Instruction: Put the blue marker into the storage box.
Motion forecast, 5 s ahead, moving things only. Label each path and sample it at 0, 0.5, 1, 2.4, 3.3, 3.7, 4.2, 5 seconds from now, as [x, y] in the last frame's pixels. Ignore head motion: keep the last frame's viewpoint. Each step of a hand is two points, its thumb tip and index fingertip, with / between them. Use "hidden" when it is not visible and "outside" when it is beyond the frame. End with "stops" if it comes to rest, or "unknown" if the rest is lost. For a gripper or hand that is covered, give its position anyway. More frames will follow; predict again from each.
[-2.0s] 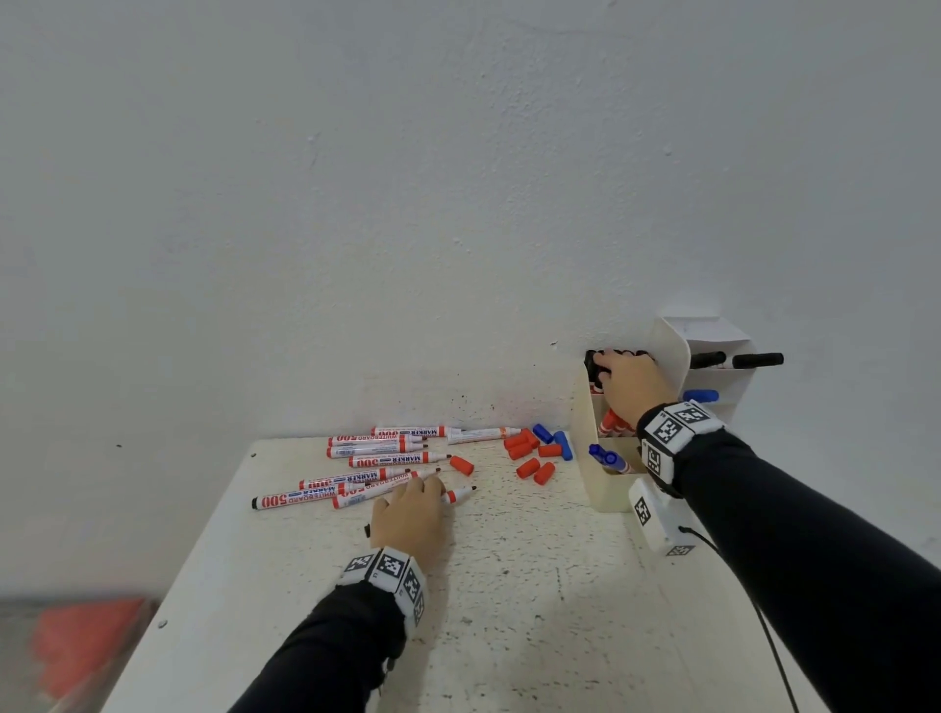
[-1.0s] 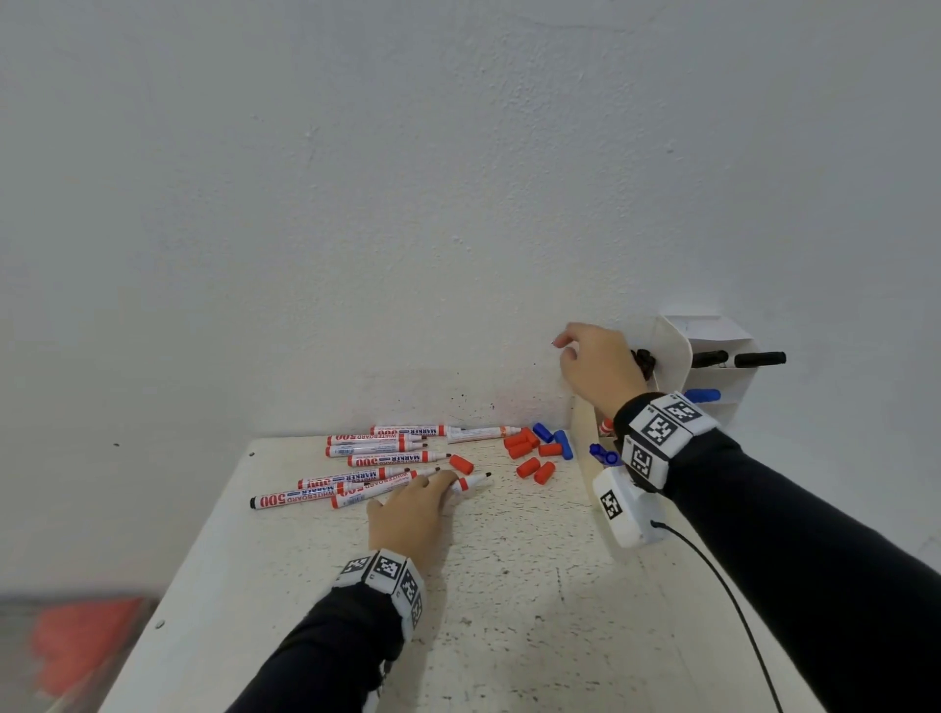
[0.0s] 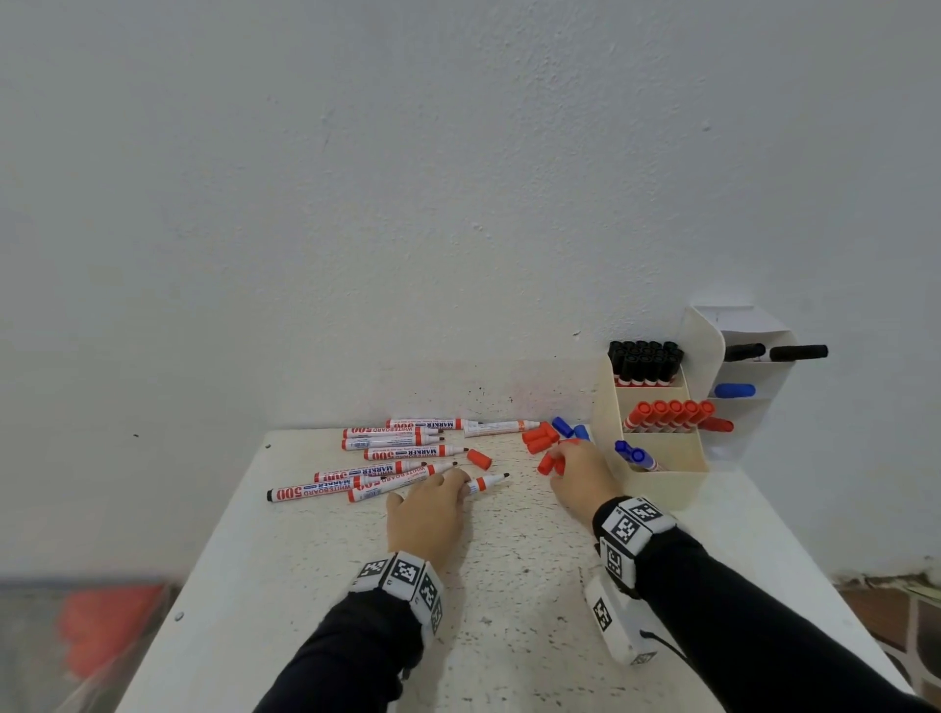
red whiteboard marker: [470, 487] [471, 488] [472, 487] [498, 487] [620, 355] [635, 407] stops
red whiteboard marker: [393, 484] [393, 484] [393, 484] [393, 484] [410, 475] [417, 483] [430, 473] [469, 473]
red marker cap: [547, 463] [540, 466] [526, 467] [519, 475] [639, 311] [640, 382] [635, 393] [635, 393]
red marker cap: [560, 466] [560, 466] [560, 466] [560, 466] [560, 466] [560, 466] [560, 466] [530, 450]
left hand: [464, 480]/[467, 472] [461, 480]/[462, 481] [464, 479]/[463, 483] [498, 480]/[488, 501] [405, 485]/[407, 457] [404, 484]/[407, 456] [420, 483]/[422, 459] [471, 468]/[464, 463]
right hand: [562, 472]/[544, 469] [548, 463]/[541, 466] [523, 470]/[516, 463] [517, 441]/[528, 477] [625, 305]/[624, 297] [631, 379]/[629, 369] [561, 379]/[546, 383] [529, 450]/[519, 439]

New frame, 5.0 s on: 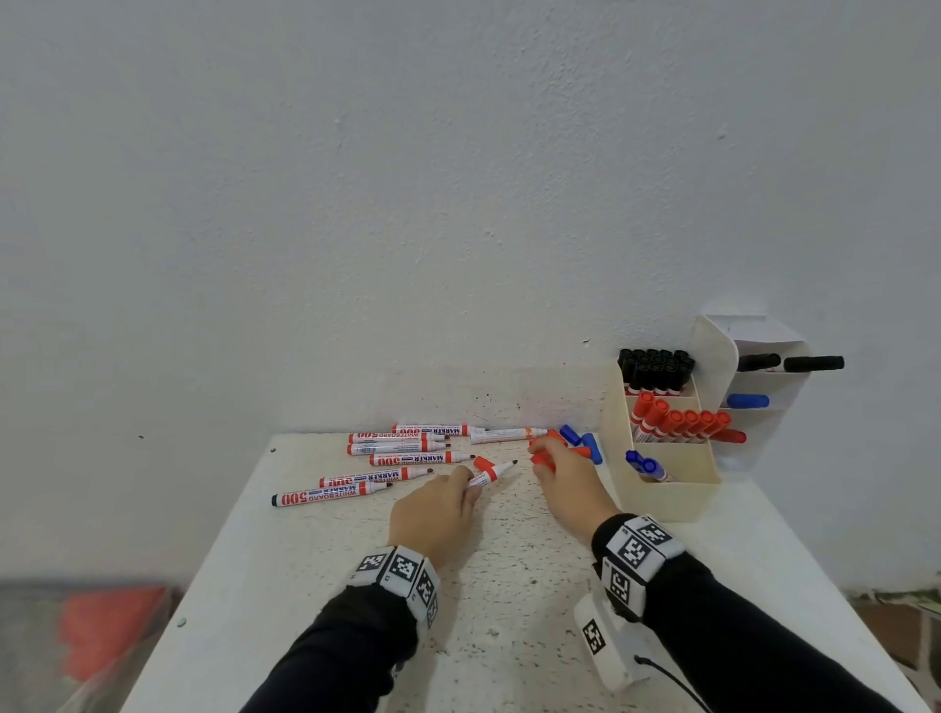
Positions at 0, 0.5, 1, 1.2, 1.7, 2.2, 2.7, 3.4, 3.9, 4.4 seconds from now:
red whiteboard marker: [476, 481] [482, 484] [502, 484] [502, 482] [506, 472] [520, 453] [596, 370] [643, 417] [653, 417] [653, 417]
blue whiteboard marker with dark end: [328, 494] [328, 494] [328, 494] [328, 494] [328, 494] [305, 499] [350, 509] [435, 491] [441, 474] [453, 470]
red marker cap: [541, 459] [537, 462] [528, 473] [525, 471] [518, 465] [550, 409] [626, 327] [643, 402] [658, 408] [658, 408]
left hand: [479, 476]/[471, 470] [484, 477]/[478, 469] [500, 481]/[493, 476] [506, 476]/[486, 504] [504, 469]/[495, 506] [372, 489]/[367, 471] [391, 497]/[391, 478] [432, 482]/[437, 464] [426, 477]/[440, 447] [428, 479]/[450, 439]
right hand: [537, 458]/[527, 447] [536, 462]/[523, 450] [522, 448]/[527, 482] [525, 441]/[532, 476] [516, 438]/[526, 471] [538, 404]/[535, 407] [622, 329]/[616, 309] [660, 376]/[656, 390] [501, 486]/[472, 444] [505, 470]/[500, 454]

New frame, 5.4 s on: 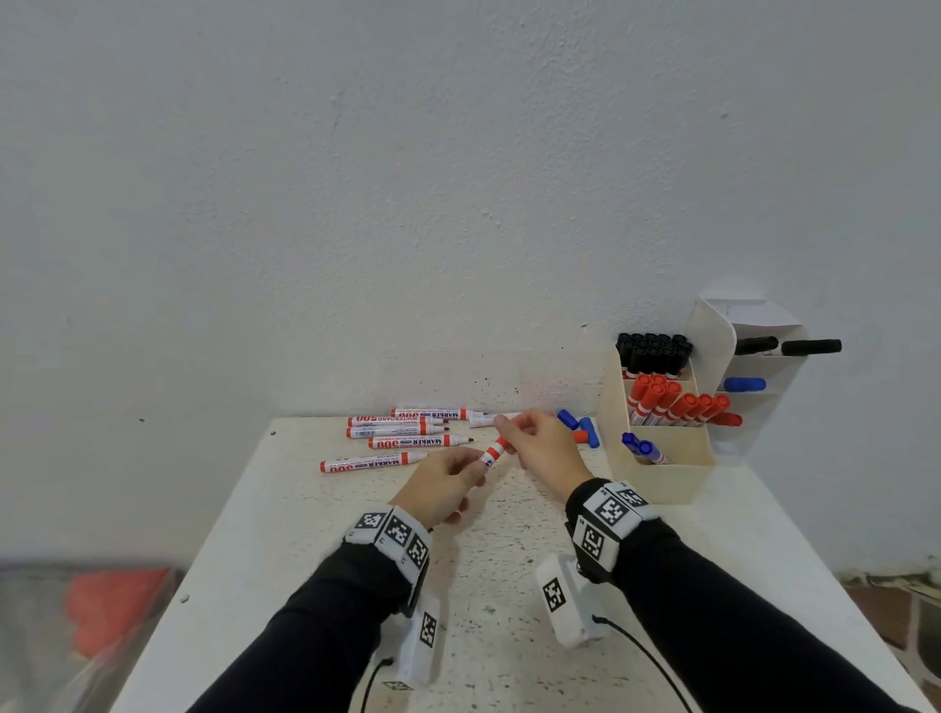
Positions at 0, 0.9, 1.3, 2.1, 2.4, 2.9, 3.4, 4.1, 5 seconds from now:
red marker cap: [506, 441] [544, 440] stops
blue marker cap: [568, 419] [568, 419] [568, 419] [555, 410] [552, 417] [548, 428] [544, 439] [537, 427] hidden
left hand: [481, 460]/[491, 463] [477, 471]/[479, 460] [477, 467]/[476, 457] [480, 468]/[479, 459] [482, 467]/[480, 459] [485, 465]/[483, 460] [481, 456]/[479, 445] [486, 451]/[488, 444] [489, 455]/[488, 453]
right hand: [497, 413]/[503, 426] [547, 438]/[531, 437] [545, 424]/[552, 416] [551, 406]/[554, 405] [557, 453]/[556, 454] [553, 450]/[547, 435] [540, 439]/[523, 428] [527, 430]/[525, 416] [580, 477]/[580, 478]

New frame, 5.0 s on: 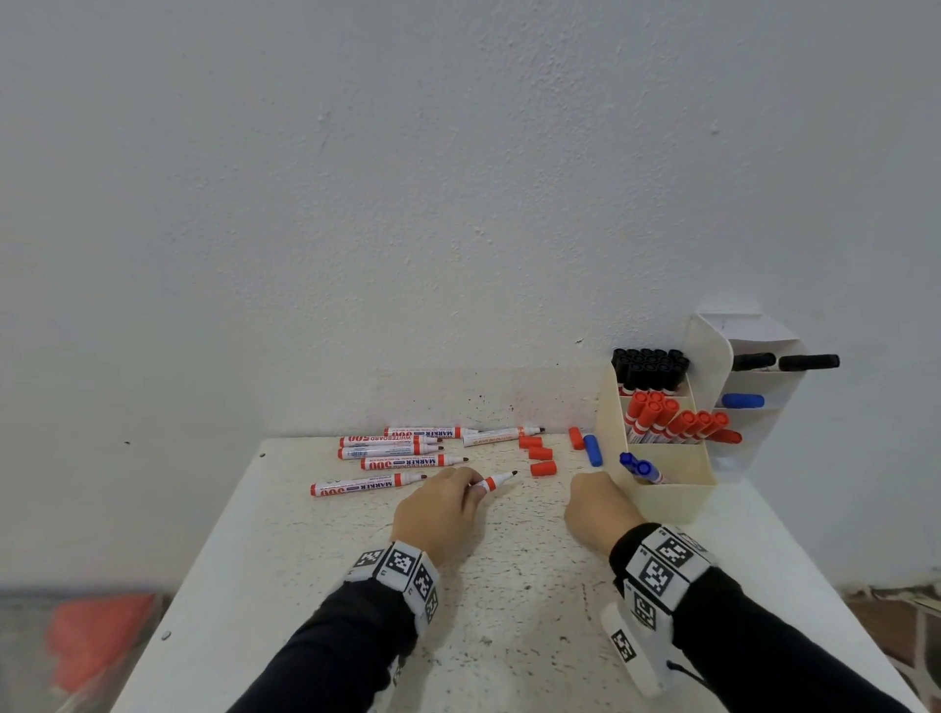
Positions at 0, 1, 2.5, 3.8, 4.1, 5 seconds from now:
blue whiteboard marker with dark end: [484, 485] [497, 489] hidden [629, 447] stops
red whiteboard marker: [365, 484] [365, 484] [394, 497] [472, 471] [471, 474] [484, 471]
red marker cap: [543, 469] [543, 469] [543, 469] hidden [544, 477] [534, 438]
blue marker cap: hidden [516, 480] hidden [626, 441] stops
left hand: [484, 477]/[483, 474] [491, 480]/[494, 484] [386, 486]/[385, 475] [462, 471]/[464, 463] [462, 476]/[464, 465] [477, 468]/[478, 462]
right hand: [578, 498]/[578, 498] [513, 460]/[512, 476] [664, 413]/[651, 406] [557, 500]/[524, 456] [557, 491]/[542, 467] [523, 441]/[532, 432]

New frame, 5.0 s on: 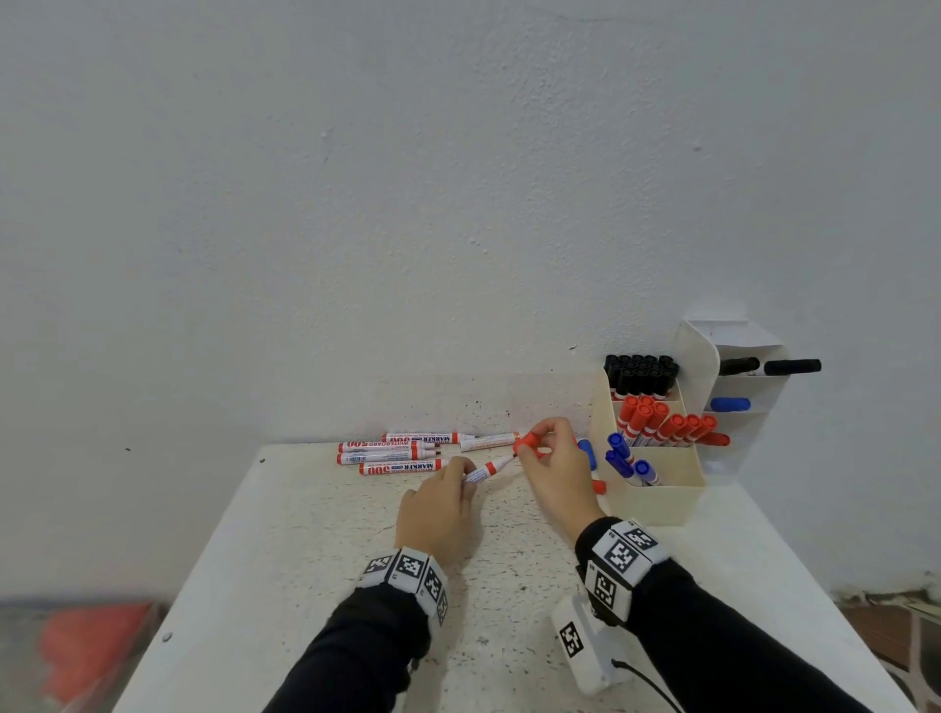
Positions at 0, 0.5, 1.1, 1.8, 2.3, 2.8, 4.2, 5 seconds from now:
red whiteboard marker: [481, 473] [496, 482] [513, 472] [619, 353] [650, 402] [653, 410] hidden hidden
red whiteboard marker: [406, 466] [406, 466] [406, 466] [427, 479] [433, 484] [453, 463] [474, 466] [478, 439]
red whiteboard marker: [385, 456] [385, 456] [385, 456] [385, 456] [385, 456] [385, 456] [385, 456] [360, 453]
red marker cap: [529, 441] [519, 472] [567, 410] [643, 312] [662, 382] [658, 397] hidden hidden
red marker cap: [537, 457] [537, 457] [537, 457] [537, 457] [537, 457] [537, 457] [503, 458] [510, 409]
left hand: [474, 471]/[475, 465] [491, 477]/[492, 474] [518, 466]/[495, 506] [411, 475]/[417, 450] [422, 479]/[431, 460] [431, 473]/[445, 444] [472, 460]/[472, 453] [424, 451]/[420, 448]
right hand: [519, 445]/[527, 435] [512, 448]/[524, 480] [516, 429]/[526, 466] [631, 310]/[624, 298] [655, 376]/[654, 373] [538, 378]/[527, 383] [499, 435]/[499, 467] [488, 401]/[498, 410]

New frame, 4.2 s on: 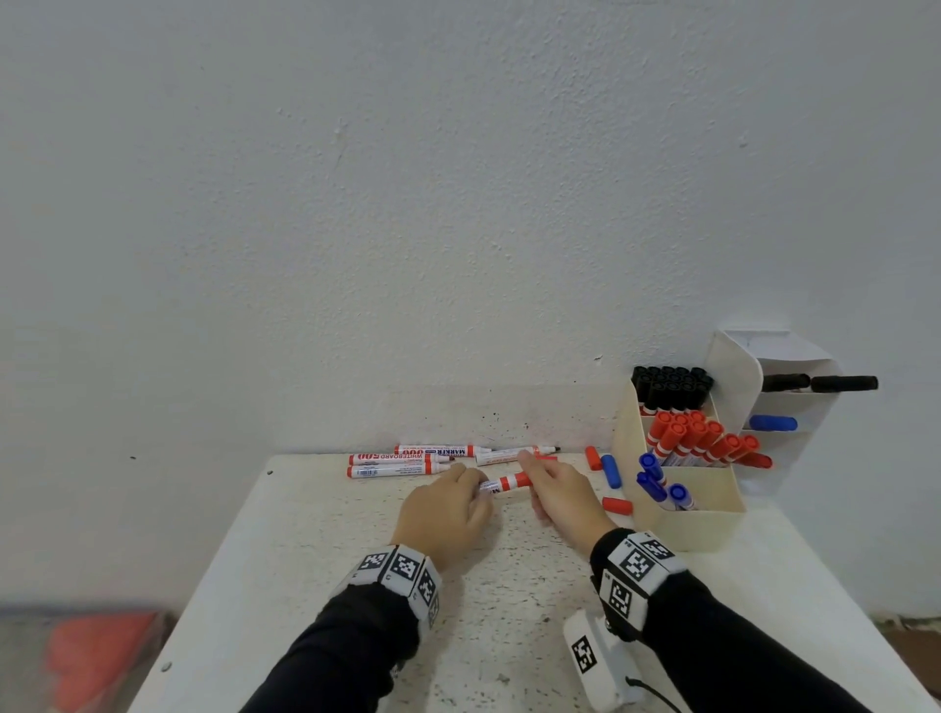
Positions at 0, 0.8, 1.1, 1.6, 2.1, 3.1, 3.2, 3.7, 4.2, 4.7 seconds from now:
red whiteboard marker: [493, 485] [500, 460] [584, 404] [667, 397] [666, 432] stops
red whiteboard marker: [394, 470] [372, 471] [414, 476] [422, 492] [427, 491] [471, 480] [473, 481] [476, 484] [484, 482] [511, 514]
red marker cap: [523, 478] [535, 427] [612, 361] [703, 367] [668, 415] [668, 423] stops
red marker cap: [545, 460] [545, 460] [545, 460] [545, 460] [545, 460] [543, 478] [539, 469] [523, 468] [518, 474] [528, 502]
left hand: [491, 480]/[491, 470] [439, 468]/[434, 463] [398, 474]/[406, 449] [404, 484]/[415, 465] [411, 485]/[418, 464] [470, 474]/[460, 477] [472, 476]/[462, 479] [476, 475]/[467, 478] [480, 475]/[472, 478] [508, 507]/[492, 524]
right hand: [520, 452]/[519, 486] [510, 418]/[520, 428] [605, 360]/[599, 342] [709, 359]/[699, 347] [659, 392]/[653, 397] [546, 484]/[536, 472] [536, 471]/[532, 470] [512, 469]/[505, 457] [504, 474]/[496, 466] [532, 463]/[527, 508]

